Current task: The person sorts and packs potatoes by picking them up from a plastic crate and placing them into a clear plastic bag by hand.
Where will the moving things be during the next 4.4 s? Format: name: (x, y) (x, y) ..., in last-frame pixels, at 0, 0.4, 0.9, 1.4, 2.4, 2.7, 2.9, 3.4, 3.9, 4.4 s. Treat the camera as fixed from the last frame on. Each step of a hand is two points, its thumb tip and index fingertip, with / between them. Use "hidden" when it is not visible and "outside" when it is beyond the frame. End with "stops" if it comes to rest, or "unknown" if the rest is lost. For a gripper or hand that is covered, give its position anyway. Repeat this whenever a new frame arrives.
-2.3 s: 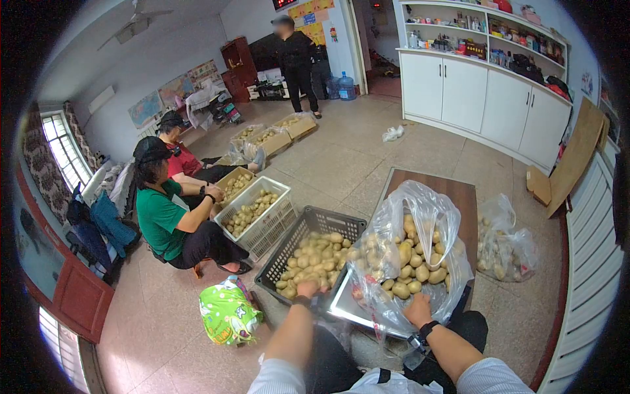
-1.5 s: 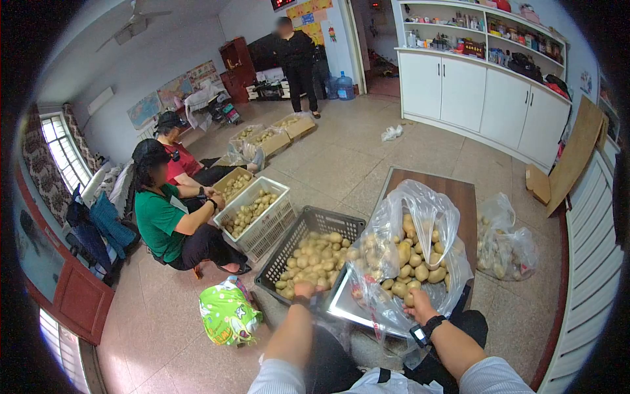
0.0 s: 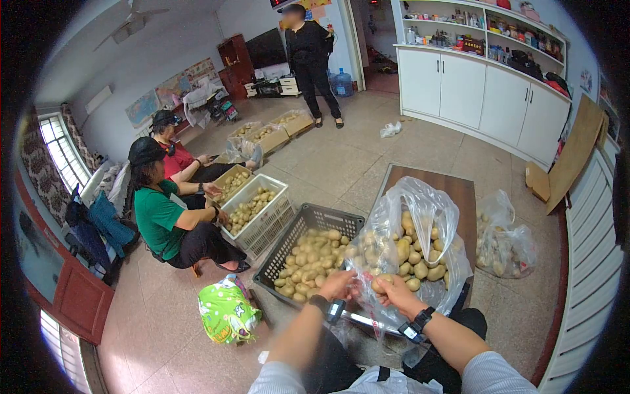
yellow potato: (380, 285) (368, 283) (348, 277) (326, 278) hidden hidden hidden hidden hidden hidden
yellow potato: hidden hidden hidden hidden hidden (402, 299) (402, 298) (403, 283) (375, 282) (349, 279)
left hand: (354, 272)/(358, 276) (364, 273)/(372, 281) (347, 269)/(352, 271) (322, 269)/(326, 272) (324, 285)/(314, 277) (318, 283)/(311, 283) (315, 283)/(310, 285) (323, 272)/(327, 274) (353, 270)/(358, 278) (348, 275)/(353, 276)
right hand: (380, 281)/(378, 283) (368, 283)/(367, 281) (403, 278)/(405, 274) (400, 297)/(400, 284) (400, 303)/(398, 298) (399, 303)/(400, 293) (400, 302)/(401, 291) (402, 290)/(403, 276) (381, 277)/(377, 282) (385, 278)/(383, 278)

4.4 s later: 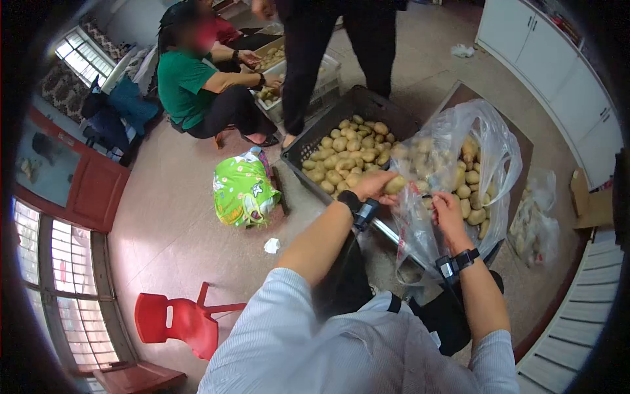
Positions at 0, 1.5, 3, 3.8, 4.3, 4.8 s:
yellow potato: hidden hidden (426, 199) (381, 176) (349, 167) hidden
left hand: (397, 180)/(400, 182) (339, 157)/(344, 161) (402, 176)/(403, 183) (383, 167)/(386, 169) (351, 167)/(347, 165) (350, 170)/(338, 174)
right hand: (436, 199)/(433, 198) (444, 231)/(446, 215) (429, 198)/(425, 195) (440, 211)/(444, 203) (443, 233)/(446, 222) (437, 233)/(441, 224)

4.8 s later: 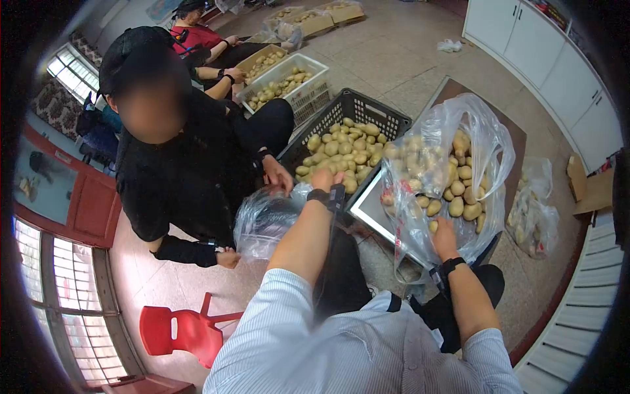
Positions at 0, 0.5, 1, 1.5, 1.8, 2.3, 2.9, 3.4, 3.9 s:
small yellow potato: (433, 227) (437, 224) (423, 202) (396, 192) (381, 183) (347, 173) hidden hidden hidden
yellow potato: hidden hidden hidden hidden hidden hidden (440, 221) (437, 223) (440, 203)
left hand: (342, 173)/(330, 178) (339, 172)/(332, 177) (376, 175)/(376, 173) (399, 179)/(402, 193) (383, 173)/(385, 176) (345, 164)/(346, 166) (335, 167)/(335, 167) (352, 171)/(354, 172) (378, 172)/(378, 174)
right hand: (433, 231)/(437, 221) (434, 225)/(443, 217) (427, 199)/(426, 203) (400, 200)/(404, 185) (423, 210)/(425, 199) (456, 214)/(459, 203) (439, 229)/(447, 214) (436, 231)/(442, 218) (435, 205)/(441, 201)

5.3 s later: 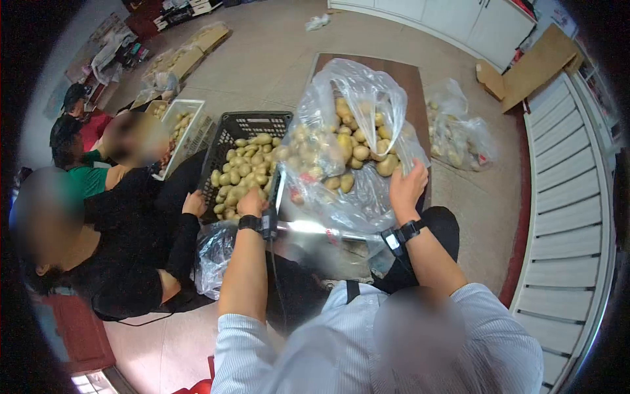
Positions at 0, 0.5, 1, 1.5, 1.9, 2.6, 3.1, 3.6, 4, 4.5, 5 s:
clear plastic bag of potatoes: (352, 144) (352, 146) (350, 143) (350, 145) (348, 146) (347, 153) (349, 155) (351, 157) (346, 155) (343, 155) (341, 162)
left hand: (265, 196)/(259, 199) (329, 204)/(327, 207) (335, 222)/(332, 222) (331, 226)/(330, 226) (329, 216)/(328, 215) (325, 219)/(323, 222) (319, 221)/(314, 213) (309, 219)/(301, 201) (308, 216)/(296, 208) (310, 188)/(306, 179) (276, 188)/(266, 181)
right hand: (400, 169)/(417, 162) (389, 190)/(404, 191) (380, 188)/(381, 190) (373, 192)/(373, 199) (364, 208)/(366, 207) (365, 223)/(364, 225) (380, 217)/(398, 211) (364, 209)/(366, 202) (332, 196)/(337, 181) (295, 161)/(294, 162) (305, 170)/(303, 163)

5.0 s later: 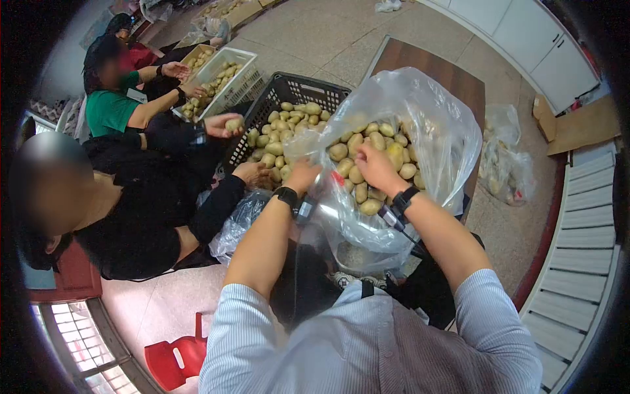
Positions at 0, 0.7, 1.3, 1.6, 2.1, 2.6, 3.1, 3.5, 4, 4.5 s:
yellow potato: hidden (352, 185) (336, 171) (318, 169) hidden hidden hidden hidden hidden hidden
yellow potato: hidden hidden hidden hidden hidden (370, 218) (363, 195) (342, 185) (304, 164) (287, 166)
left hand: (320, 168)/(309, 157) (319, 164)/(322, 167) (327, 162)/(336, 173) (312, 158)/(321, 161) (275, 160)/(280, 160) (275, 162)/(274, 164) (315, 160)/(319, 162) (341, 172)/(349, 181) (297, 156)/(305, 158) (279, 163)/(282, 161)
right hand: (359, 160)/(358, 151) (362, 192)/(356, 180) (331, 180)/(340, 162) (349, 187)/(352, 175) (372, 215)/(367, 206) (373, 225)/(371, 210) (363, 199)/(368, 190) (345, 183)/(344, 182) (367, 198)/(363, 190) (363, 210)/(360, 202)

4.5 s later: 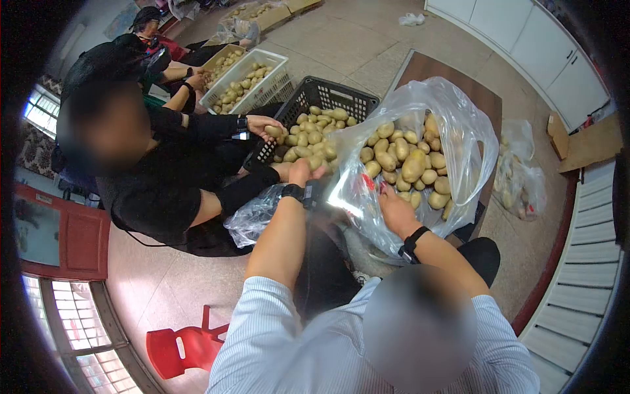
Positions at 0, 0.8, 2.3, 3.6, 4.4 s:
small yellow potato: hidden hidden hidden (381, 192) (369, 184)
left hand: (307, 160)/(310, 159) (319, 155)/(324, 157) (318, 155)/(324, 160) (354, 190)/(353, 191) (363, 170)/(365, 179)
right hand: (386, 208)/(384, 200) (402, 204)/(400, 199) (393, 209)/(387, 199) (387, 211)/(381, 199) (372, 187)/(371, 187)

